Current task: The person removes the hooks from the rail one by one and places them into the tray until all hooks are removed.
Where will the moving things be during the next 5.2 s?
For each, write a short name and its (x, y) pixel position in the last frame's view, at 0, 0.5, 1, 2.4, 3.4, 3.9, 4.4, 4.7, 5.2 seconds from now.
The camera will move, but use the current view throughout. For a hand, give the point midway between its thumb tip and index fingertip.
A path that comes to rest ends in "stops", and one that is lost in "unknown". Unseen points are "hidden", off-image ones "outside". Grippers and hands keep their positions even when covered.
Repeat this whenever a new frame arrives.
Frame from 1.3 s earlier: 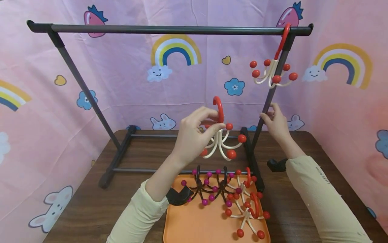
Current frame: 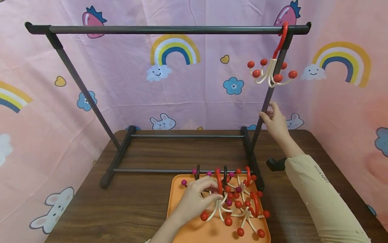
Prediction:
red and cream multi-prong hook: (219, 201) (219, 208) (216, 212) stops
red and cream multi-prong hook: (274, 62) (274, 62) (274, 62) (274, 62) (274, 62) (277, 62) (272, 56) (260, 53) (233, 68)
left hand: (217, 194) (216, 204) (216, 213) (235, 130) (271, 52) (282, 44) (271, 38) (260, 34) (232, 49)

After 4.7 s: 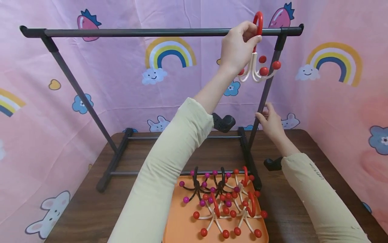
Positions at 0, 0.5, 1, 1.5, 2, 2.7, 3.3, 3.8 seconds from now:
red and cream multi-prong hook: (255, 54) (228, 69) (213, 106) (198, 139) (187, 174) (181, 202) (181, 207) (184, 211)
left hand: (254, 36) (227, 52) (209, 95) (192, 135) (180, 169) (172, 195) (168, 200) (171, 203)

